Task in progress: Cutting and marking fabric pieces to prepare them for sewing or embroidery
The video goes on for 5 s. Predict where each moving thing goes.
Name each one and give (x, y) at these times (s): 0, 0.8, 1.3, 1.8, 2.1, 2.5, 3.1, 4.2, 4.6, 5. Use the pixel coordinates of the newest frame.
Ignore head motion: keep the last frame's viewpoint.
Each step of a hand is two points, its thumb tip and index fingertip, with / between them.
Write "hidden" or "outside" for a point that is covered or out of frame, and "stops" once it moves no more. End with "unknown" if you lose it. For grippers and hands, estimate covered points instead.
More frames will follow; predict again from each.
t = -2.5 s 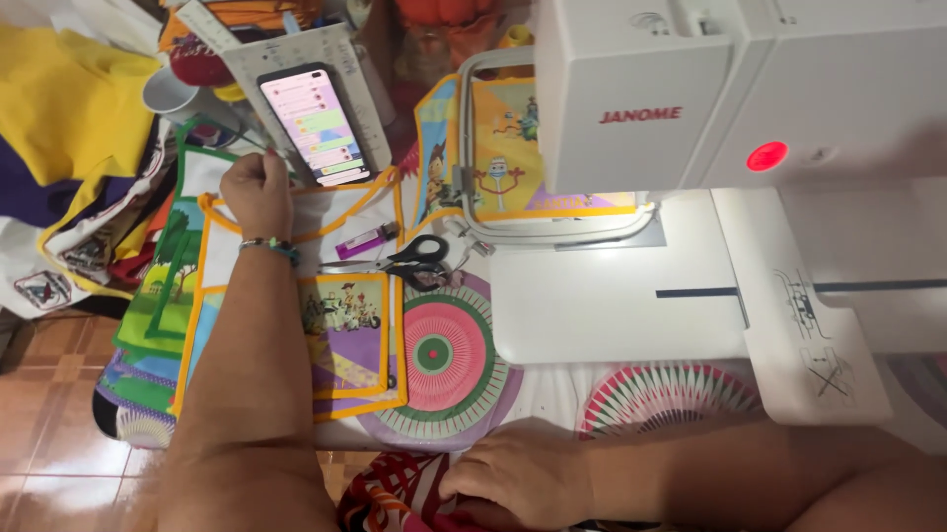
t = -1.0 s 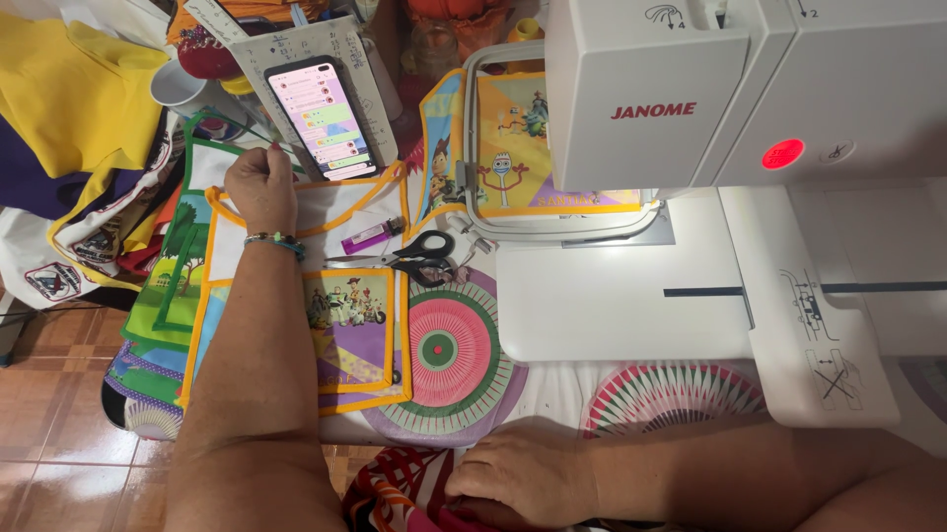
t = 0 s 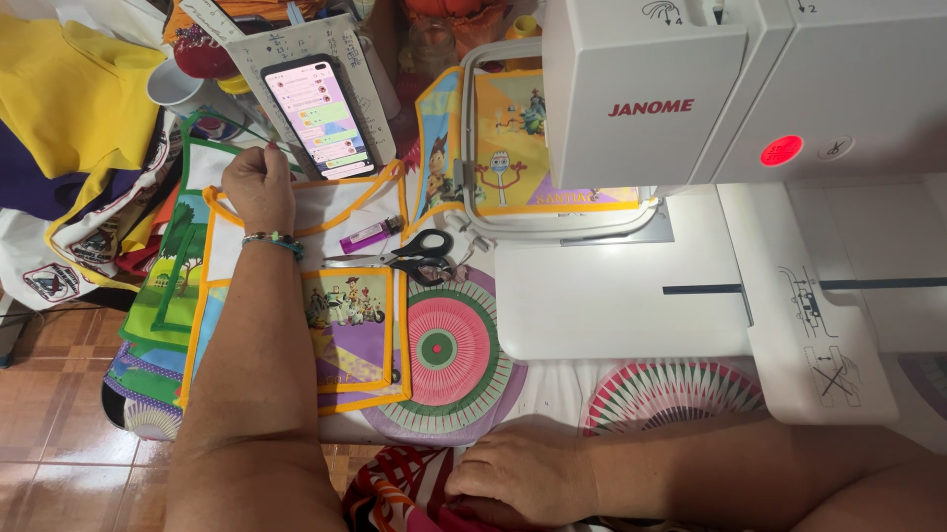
left hand: (272, 152)/(281, 182) (272, 154)/(281, 183) (272, 155)/(282, 183) (271, 152)/(281, 182) (271, 150)/(277, 184) (271, 152)/(279, 183) (272, 150)/(279, 182) (251, 256)/(300, 260) (377, 412)/(365, 345) (217, 384)/(175, 354)
right hand: (473, 497)/(456, 494) (470, 495)/(455, 492) (466, 496)/(455, 492) (470, 497)/(456, 494) (471, 496)/(455, 494) (472, 496)/(455, 494) (472, 495)/(456, 494) (472, 452)/(450, 435) (449, 474)/(393, 412) (447, 468)/(393, 415)

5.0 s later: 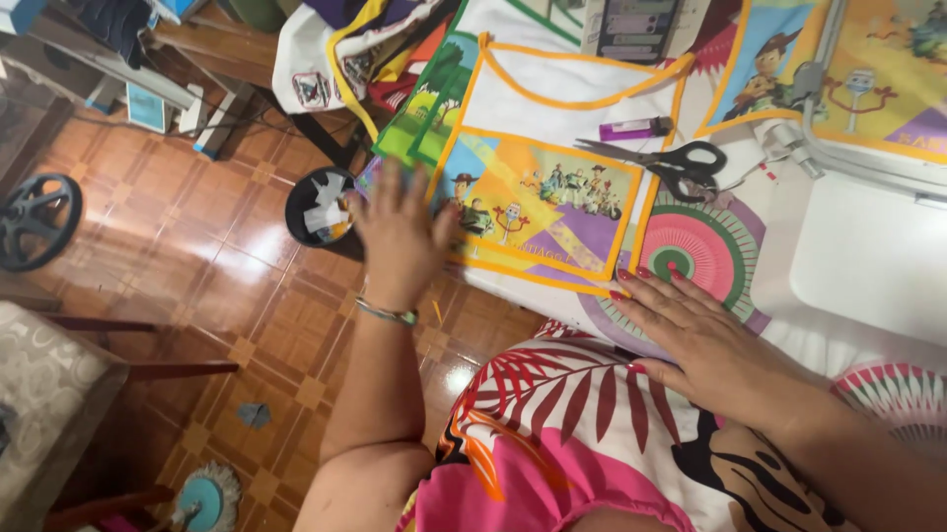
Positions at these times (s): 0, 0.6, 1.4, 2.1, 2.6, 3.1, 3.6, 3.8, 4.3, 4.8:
purple lighter: (633, 129) (633, 129) (633, 129) (646, 113) (605, 83) (562, 51) (516, 17) stops
black-handled scissors: (658, 163) (658, 163) (658, 163) (658, 163) (646, 160) (638, 155) (632, 177) stops
white fabric strip: hidden hidden hidden hidden hidden hidden (620, 114) (615, 95) (615, 134) (642, 154)
left hand: (463, 209)/(435, 170) (587, 265)/(603, 199) (584, 266)/(589, 206) (635, 135)/(640, 112) (524, 17)/outside (529, 20)/outside (629, 104)/(626, 105) (611, 61)/(612, 54) (615, 107)/(629, 104) (614, 107)/(629, 106)
right hand: (637, 366)/(611, 297) (661, 363)/(633, 305) (683, 349)/(658, 311) (672, 206)/(701, 156) (641, 212)/(653, 168) (640, 207)/(652, 164) (625, 223)/(632, 196) (638, 221)/(635, 202) (607, 187)/(655, 127) (673, 189)/(681, 176)

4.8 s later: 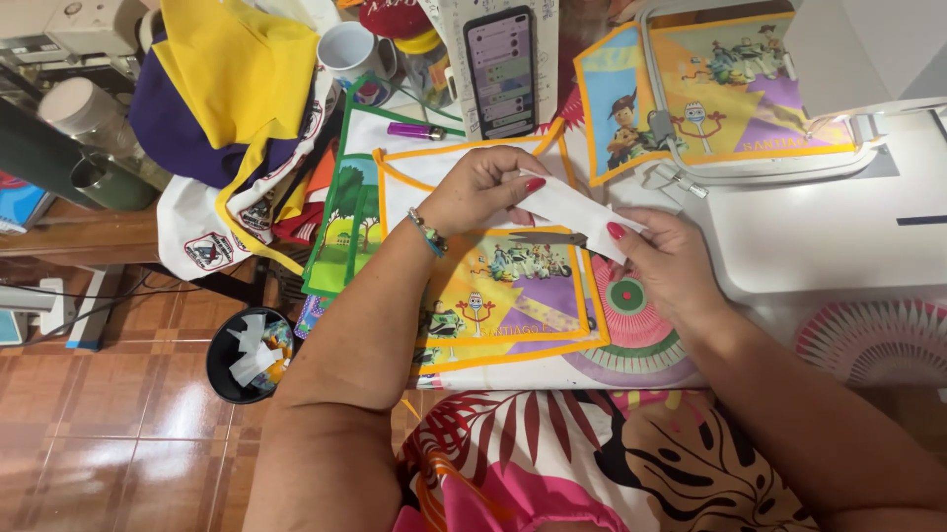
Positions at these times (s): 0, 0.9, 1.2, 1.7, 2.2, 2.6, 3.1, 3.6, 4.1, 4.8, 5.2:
white fabric strip: (577, 213) (394, 112) (390, 115) (389, 123) (413, 118) (398, 106) (405, 111) stops
left hand: (539, 183)/(551, 178) (366, 108)/(363, 107) (363, 118)/(335, 85) (386, 148)/(387, 119) (397, 128)/(410, 103) (414, 134)/(418, 114) (404, 124)/(403, 123) (415, 129)/(422, 123) (384, 125)/(383, 110) (401, 129)/(385, 95) (398, 119)/(397, 114)
right hand: (614, 232)/(614, 218) (606, 263)/(592, 239) (604, 265)/(592, 247) (599, 268)/(589, 257) (592, 277)/(582, 266) (589, 277)/(578, 266) (588, 275)/(578, 265) (585, 278)/(575, 267) (584, 280)/(575, 267) (585, 279)/(572, 268) (540, 379)/(548, 374)

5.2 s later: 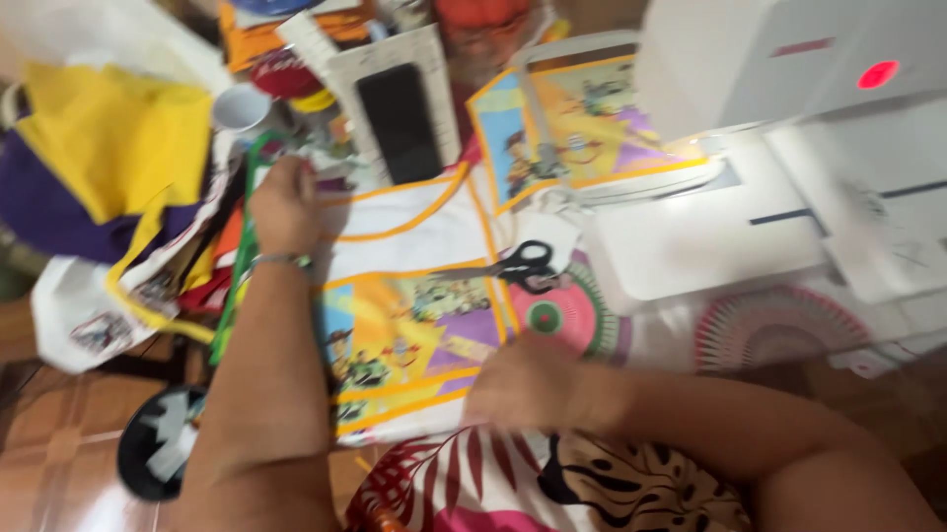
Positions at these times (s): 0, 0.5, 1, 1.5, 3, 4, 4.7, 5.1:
left hand: (307, 170)/(306, 166) (302, 174)/(301, 198) stops
right hand: (473, 410)/(482, 403) (458, 467)/(464, 470) (471, 480)/(483, 475) stops

